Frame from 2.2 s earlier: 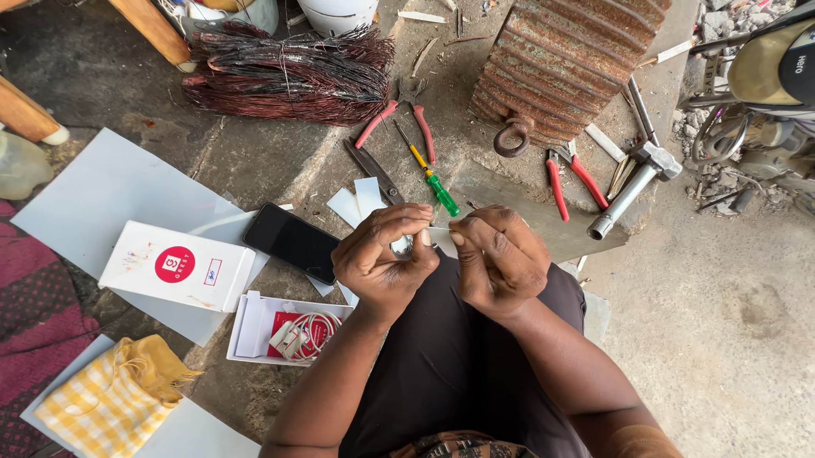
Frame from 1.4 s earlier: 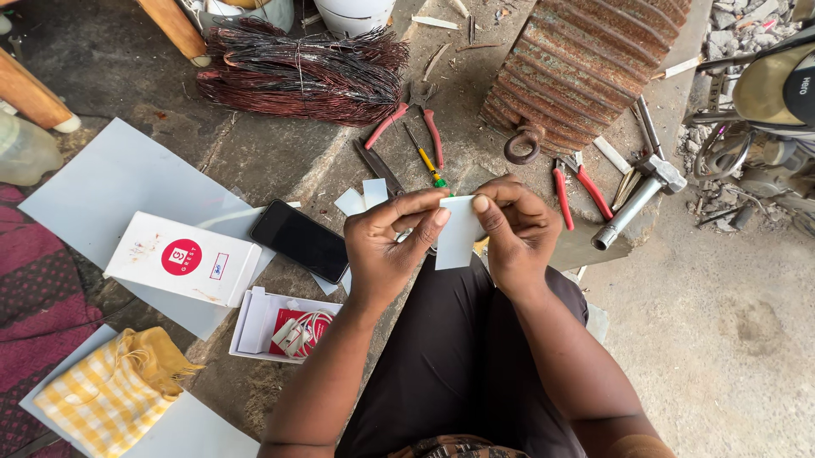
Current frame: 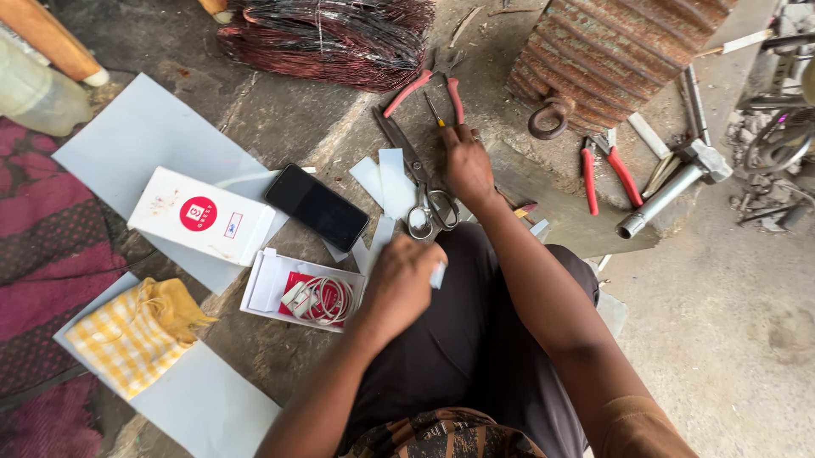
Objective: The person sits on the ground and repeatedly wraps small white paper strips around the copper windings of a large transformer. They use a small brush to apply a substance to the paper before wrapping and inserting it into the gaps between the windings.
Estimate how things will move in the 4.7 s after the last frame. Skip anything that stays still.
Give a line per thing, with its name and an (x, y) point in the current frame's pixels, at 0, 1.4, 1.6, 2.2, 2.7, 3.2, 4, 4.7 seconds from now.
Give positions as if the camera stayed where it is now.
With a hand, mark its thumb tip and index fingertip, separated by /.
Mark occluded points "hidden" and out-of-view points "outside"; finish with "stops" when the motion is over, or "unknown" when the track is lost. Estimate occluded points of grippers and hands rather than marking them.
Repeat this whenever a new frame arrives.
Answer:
small white rectangular paper piece: (437, 274) (397, 259) (405, 241) (407, 233) (412, 227) (415, 226) (409, 227) (408, 225)
green-handled screwdriver with yellow shaft: (444, 129) (515, 258) (521, 245) (516, 223) (522, 224) stops
left hand: (428, 263)/(434, 261) (439, 292)/(423, 264) (443, 283)/(432, 250) (444, 272)/(435, 242) (444, 268)/(440, 239) (445, 265)/(439, 236) (443, 265)/(432, 234) (442, 264)/(432, 229)
right hand: (449, 160)/(442, 127) (474, 263)/(451, 248) (480, 250)/(456, 239) (469, 236)/(448, 227) (475, 234)/(453, 223) (476, 232)/(452, 222) (475, 235)/(451, 224) (476, 239)/(451, 230)

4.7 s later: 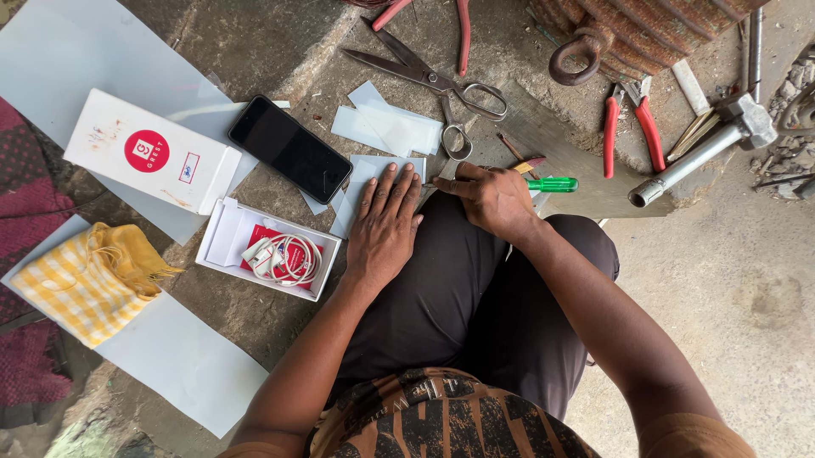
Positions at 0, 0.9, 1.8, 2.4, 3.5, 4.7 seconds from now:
small white rectangular paper piece: (388, 170) (405, 174) (530, 224) (612, 275) (689, 258) (674, 243)
green-handled screwdriver with yellow shaft: (516, 186) (442, 137) stops
left hand: (421, 218)/(415, 178) (433, 221)/(427, 206) (525, 175)/(527, 158) (605, 226)/(610, 200) (708, 212)/(711, 198) (677, 211)/(683, 191)
right hand: (462, 195)/(435, 182) (407, 144)/(405, 129) (550, 187)/(552, 184) (641, 230)/(645, 232) (730, 224)/(737, 228) (707, 207)/(715, 201)

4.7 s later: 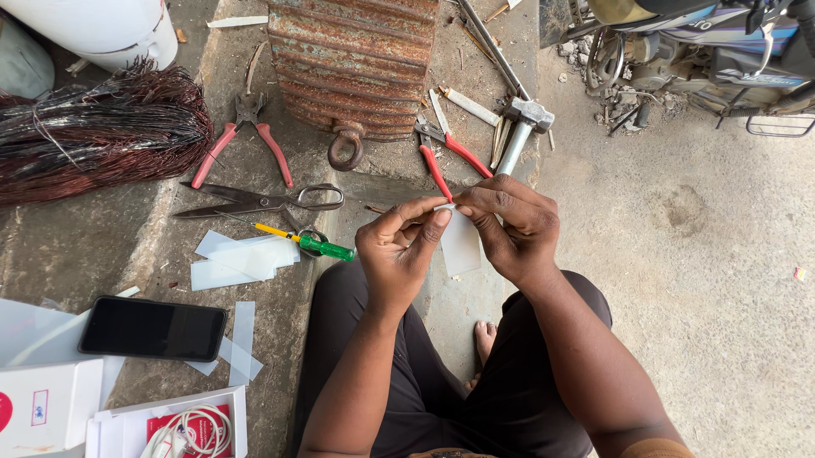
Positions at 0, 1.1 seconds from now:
small white rectangular paper piece: (460, 242) (445, 229)

